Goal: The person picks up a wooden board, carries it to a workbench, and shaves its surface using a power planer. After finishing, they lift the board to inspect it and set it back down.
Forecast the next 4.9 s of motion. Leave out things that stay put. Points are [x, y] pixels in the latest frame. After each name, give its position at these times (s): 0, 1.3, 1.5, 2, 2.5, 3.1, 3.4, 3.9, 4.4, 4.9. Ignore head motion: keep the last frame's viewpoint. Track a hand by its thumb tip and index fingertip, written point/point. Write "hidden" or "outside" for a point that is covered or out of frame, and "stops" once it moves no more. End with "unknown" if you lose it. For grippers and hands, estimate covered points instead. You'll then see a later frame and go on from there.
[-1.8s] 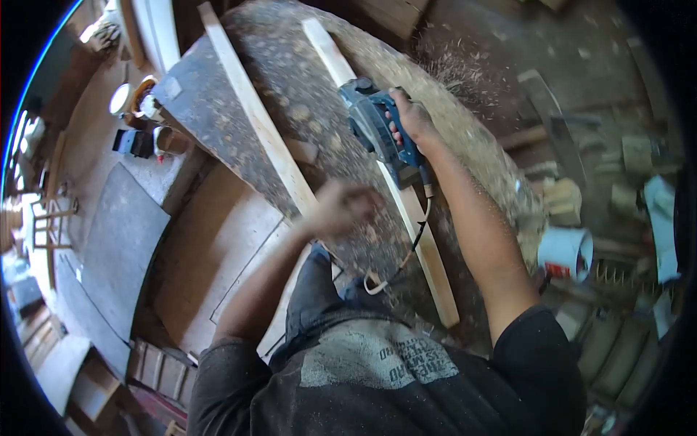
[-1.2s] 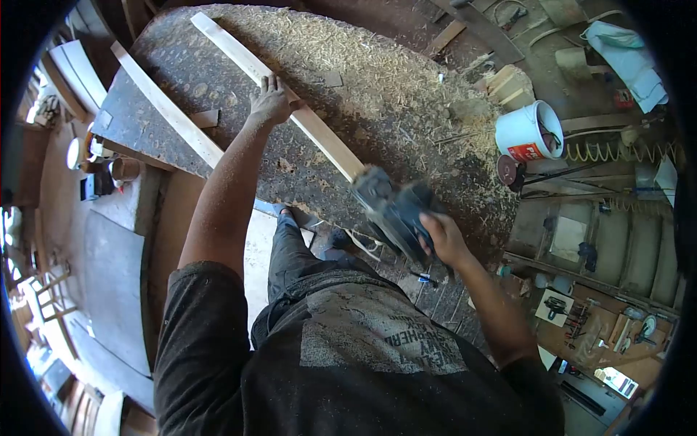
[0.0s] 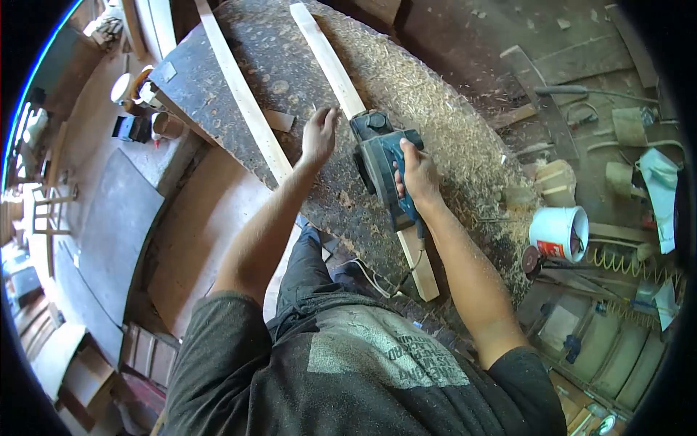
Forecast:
blue power planer: [387, 166] [299, 8] outside [382, 82] [503, 321] [488, 272] stops
long pale wooden board: [370, 142] [329, 63] [323, 52] [316, 66] [393, 170] [387, 227] [364, 187] [365, 187] [365, 242] [339, 217]
left hand: [334, 110]/[334, 111] [376, 203]/[393, 190] [377, 205]/[394, 194] [337, 172]/[341, 171] [435, 240]/[413, 260] [396, 274]/[428, 243] [271, 250]/[401, 201] [258, 256]/[393, 188] [260, 265]/[408, 226] [385, 247]/[378, 234]
right hand: [404, 139]/[398, 169] outside outside [395, 77]/[404, 91] [512, 318]/[506, 327] [504, 267]/[499, 271] stops

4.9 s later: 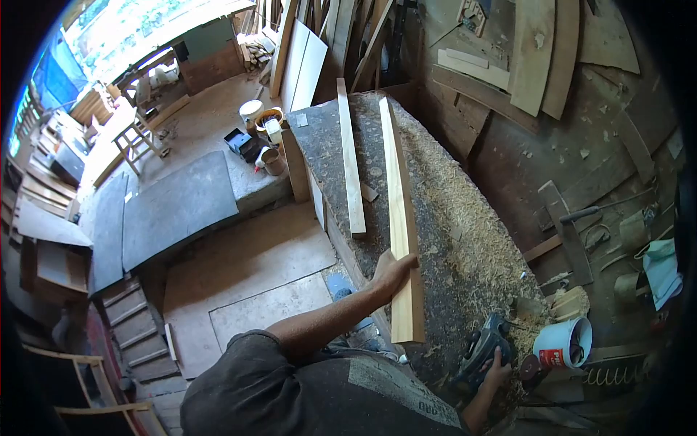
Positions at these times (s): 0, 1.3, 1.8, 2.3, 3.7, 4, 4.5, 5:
blue power planer: [484, 352] [486, 348] [488, 348] [486, 351] [484, 350] [486, 348] [481, 352] [425, 322]
long pale wooden board: [401, 207] [319, 158] stops
long pale wooden board: [350, 156] [355, 158] [389, 187] [403, 140] [401, 132] [404, 167] [411, 216] [411, 211]
left hand: [415, 258]/[412, 257] [370, 181]/[357, 178] [404, 206]/[384, 201] [399, 128]/[409, 136] [362, 112]/[383, 123] [412, 172]/[403, 164] [422, 278]/[414, 248] [379, 254]/[375, 252]
right hand: [499, 346]/[497, 354] [500, 349]/[497, 355] [500, 347]/[497, 355] [501, 347]/[496, 355] [500, 347]/[498, 353] [500, 347]/[497, 353] [503, 343]/[490, 351] [448, 324]/[432, 336]

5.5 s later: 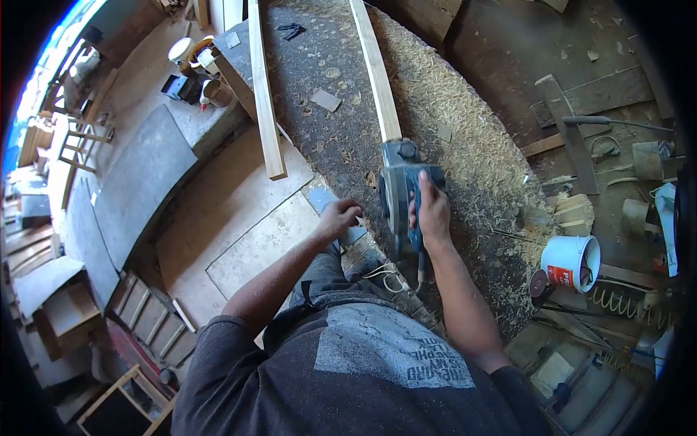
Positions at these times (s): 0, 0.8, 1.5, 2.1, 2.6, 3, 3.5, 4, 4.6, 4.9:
blue power planer: [407, 196] [391, 113] [388, 116] [356, 63] [329, 17] outside outside outside [369, 91] [400, 166]
long pale wooden board: [384, 109] [384, 109] [373, 97] [358, 74] [371, 86] stops
left hand: [358, 210]/[362, 211] [411, 259]/[425, 246] [407, 239]/[428, 219] [384, 186]/[406, 164] [368, 119]/[370, 116] [292, 85]/[295, 95] [297, 80]/[304, 86] [294, 89]/[293, 97] [274, 117]/[276, 138] [325, 160]/[320, 176]
right hand: [423, 173]/[413, 198] [401, 74]/[395, 104] [395, 77]/[395, 106] [361, 32]/[362, 57] outside/[334, 10] outside outside outside [382, 66]/[380, 91] [425, 162]/[417, 189]

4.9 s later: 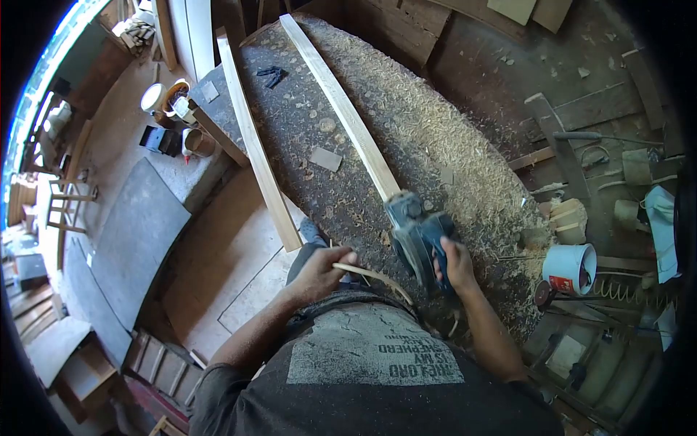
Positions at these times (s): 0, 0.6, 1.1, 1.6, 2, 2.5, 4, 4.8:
blue power planer: [420, 240] [371, 135] [314, 57] [285, 23] [273, 9] [404, 120] [468, 321] [465, 339]
long pale wooden board: [355, 125] [355, 125] [355, 125] [355, 125] [355, 125] [355, 125] [404, 38] [382, 129]
left hand: [356, 258]/[351, 268] [314, 144]/[329, 176] [255, 104]/[256, 107] [256, 104]/[257, 99] [257, 106]/[255, 98] [296, 155]/[304, 140] outside [356, 114]/[377, 103]
right hand: [445, 236]/[438, 259] [385, 120]/[385, 146] [319, 34]/[321, 55] outside/[288, 12] outside [410, 106]/[421, 117] [483, 331]/[492, 341] [483, 342]/[484, 343]

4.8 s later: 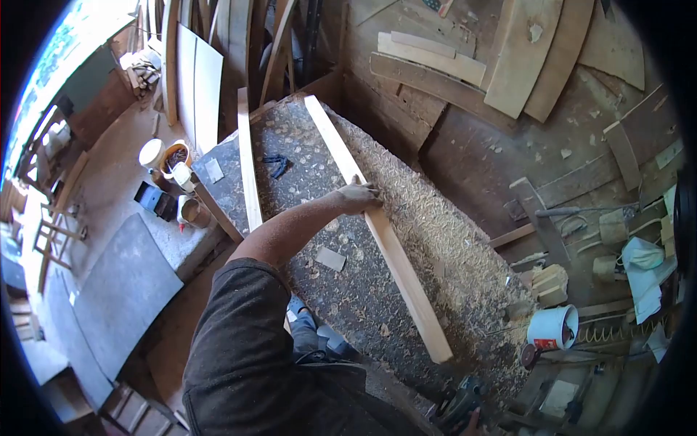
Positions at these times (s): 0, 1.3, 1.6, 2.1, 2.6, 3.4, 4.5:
blue power planer: [460, 407] [415, 331] [400, 298] [362, 234] [326, 171] [291, 109] [449, 273]
long pale wooden board: [375, 216] [348, 232] [348, 224] [352, 213] stops
left hand: [361, 218]/[380, 208] [317, 200]/[337, 178] [320, 201]/[337, 179] [259, 188]/[246, 167] [255, 179]/[244, 160] [254, 178]/[244, 160] [288, 197]/[287, 182]
right hand: [477, 407]/[477, 407] [423, 346]/[427, 348] [406, 313]/[413, 314] [359, 229]/[369, 237] [323, 154]/[335, 171] [284, 86]/[294, 100] [450, 273]/[457, 264]

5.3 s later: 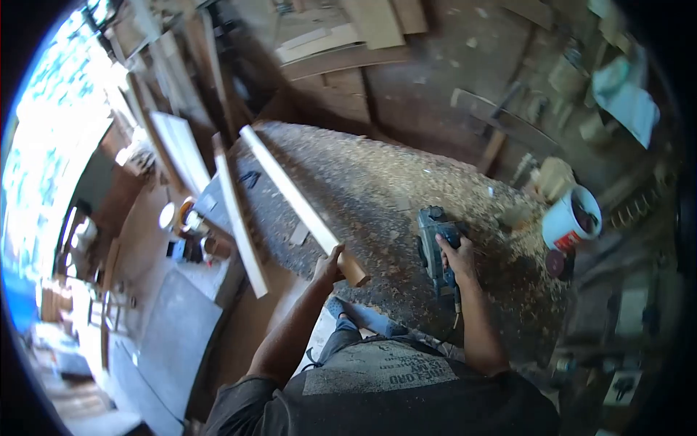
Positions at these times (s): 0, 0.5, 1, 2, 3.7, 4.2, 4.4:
blue power planer: [439, 251] [422, 240] [422, 240] [423, 239] [355, 320] stops
long pale wooden board: [300, 202] [272, 163] [264, 156] [276, 161] [311, 202] [305, 208] [306, 209]
left hand: [341, 245]/[345, 256] [215, 212]/[243, 194] [204, 204]/[216, 192] [244, 223]/[247, 210] [324, 290]/[309, 273] [318, 291]/[305, 275] [316, 291]/[304, 277]
right hand: [438, 237]/[443, 239] [420, 222]/[428, 228] stops

